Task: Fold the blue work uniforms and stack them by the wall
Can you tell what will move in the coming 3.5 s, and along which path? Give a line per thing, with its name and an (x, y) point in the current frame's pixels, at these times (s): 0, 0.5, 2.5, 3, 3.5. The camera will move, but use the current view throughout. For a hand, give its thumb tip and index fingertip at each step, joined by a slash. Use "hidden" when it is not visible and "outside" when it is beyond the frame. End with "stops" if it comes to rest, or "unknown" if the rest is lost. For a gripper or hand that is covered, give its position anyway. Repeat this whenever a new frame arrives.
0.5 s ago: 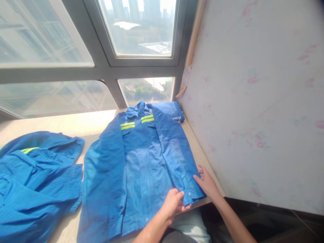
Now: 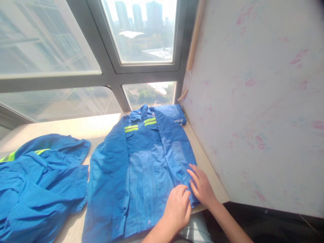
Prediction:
blue work jacket with reflective stripes: (143, 165) (145, 164) (135, 173) stops
left hand: (190, 205)/(194, 196) (199, 206)/(196, 192) (154, 212)/(155, 205) (155, 208)/(156, 205) (155, 214)/(160, 203)
right hand: (193, 181)/(187, 172) (192, 168)/(188, 160) unknown

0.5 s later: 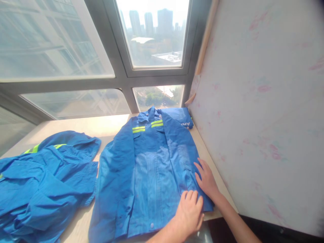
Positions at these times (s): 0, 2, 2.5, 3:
blue work jacket with reflective stripes: (151, 165) (140, 173) stops
left hand: (204, 214)/(202, 199) (157, 214)/(159, 208) (159, 210)/(160, 208) (158, 217)/(164, 206)

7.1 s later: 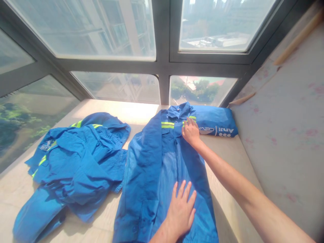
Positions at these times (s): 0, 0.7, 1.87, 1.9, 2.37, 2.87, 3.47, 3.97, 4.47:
blue work jacket with reflective stripes: (168, 170) (168, 180) (176, 175) (176, 175) (179, 175) (178, 172) stops
left hand: (195, 211)/(197, 192) (120, 207)/(115, 201) outside/(169, 235) outside/(169, 235) outside/(173, 234) outside/(175, 232) outside/(178, 230) outside/(177, 233) outside/(178, 235)
right hand: (183, 128)/(184, 121) (161, 148)/(163, 145) (172, 136)/(170, 134) (173, 136)/(171, 135) (170, 135)/(171, 130) (170, 135)/(168, 132) (168, 141)/(170, 136) (175, 143)/(173, 140) (172, 139)/(174, 137)

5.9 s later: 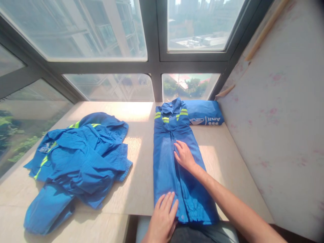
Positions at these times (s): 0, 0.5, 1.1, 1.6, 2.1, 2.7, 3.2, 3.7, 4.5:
blue work jacket with reflective stripes: (178, 158) (178, 159) (179, 157) (178, 160) (172, 158) (172, 160) (171, 160) (170, 159) (173, 170)
left hand: (174, 218)/(179, 201) (168, 214)/(178, 199) (181, 222)/(185, 205) (185, 209)/(188, 188) (180, 202)/(181, 182) (178, 208)/(180, 187) (177, 207)/(180, 187) (161, 222)/(168, 208) (165, 230)/(173, 221)
right hand: (176, 152)/(173, 145) (190, 219)/(185, 198) (189, 217)/(183, 200) (172, 165)/(171, 153) (164, 162)/(164, 151) (166, 139)/(166, 130) (161, 149)/(159, 142) (196, 218)/(187, 199) (183, 220)/(176, 214)

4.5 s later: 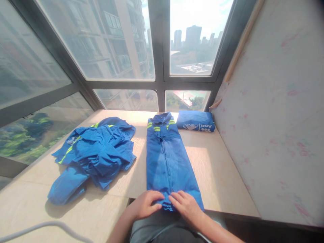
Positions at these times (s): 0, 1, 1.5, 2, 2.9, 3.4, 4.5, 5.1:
blue work jacket with reflective stripes: (169, 161) (170, 160) (166, 150) (164, 150) (165, 150) (165, 150) (166, 152) (165, 158)
left hand: (159, 205)/(166, 201) (162, 170)/(169, 164) unknown
right hand: (175, 203)/(169, 198) (169, 199)/(168, 197) (163, 137)/(164, 136) (177, 136)/(177, 135) (179, 143)/(181, 138) (150, 133)/(153, 131) (172, 131)/(171, 128) (173, 143)/(173, 137)

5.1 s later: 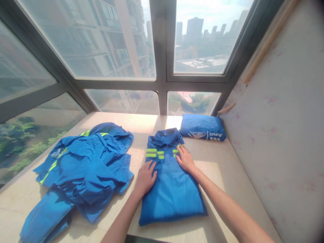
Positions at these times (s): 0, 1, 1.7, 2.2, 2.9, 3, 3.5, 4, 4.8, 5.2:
blue work jacket with reflective stripes: (169, 175) (172, 184) (173, 167) (173, 161) (174, 160) (174, 161) (176, 162) (176, 163) (186, 188) (204, 140)
left hand: (155, 172)/(156, 163) (147, 183)/(156, 181) (153, 174)/(155, 170) (157, 166)/(157, 169) (156, 164)/(154, 169) (155, 164)/(154, 169) (171, 160)/(169, 149) (173, 160)/(171, 150) (167, 185)/(165, 182) (186, 138)/(182, 133)
right hand: (178, 156)/(177, 147) (198, 188)/(188, 183) (195, 163)/(190, 162) (194, 160)/(192, 166) (196, 159)/(196, 160) (196, 159)/(197, 159) (183, 157)/(183, 148) (183, 158)/(184, 150) (211, 191)/(210, 187) (229, 144)/(230, 139)

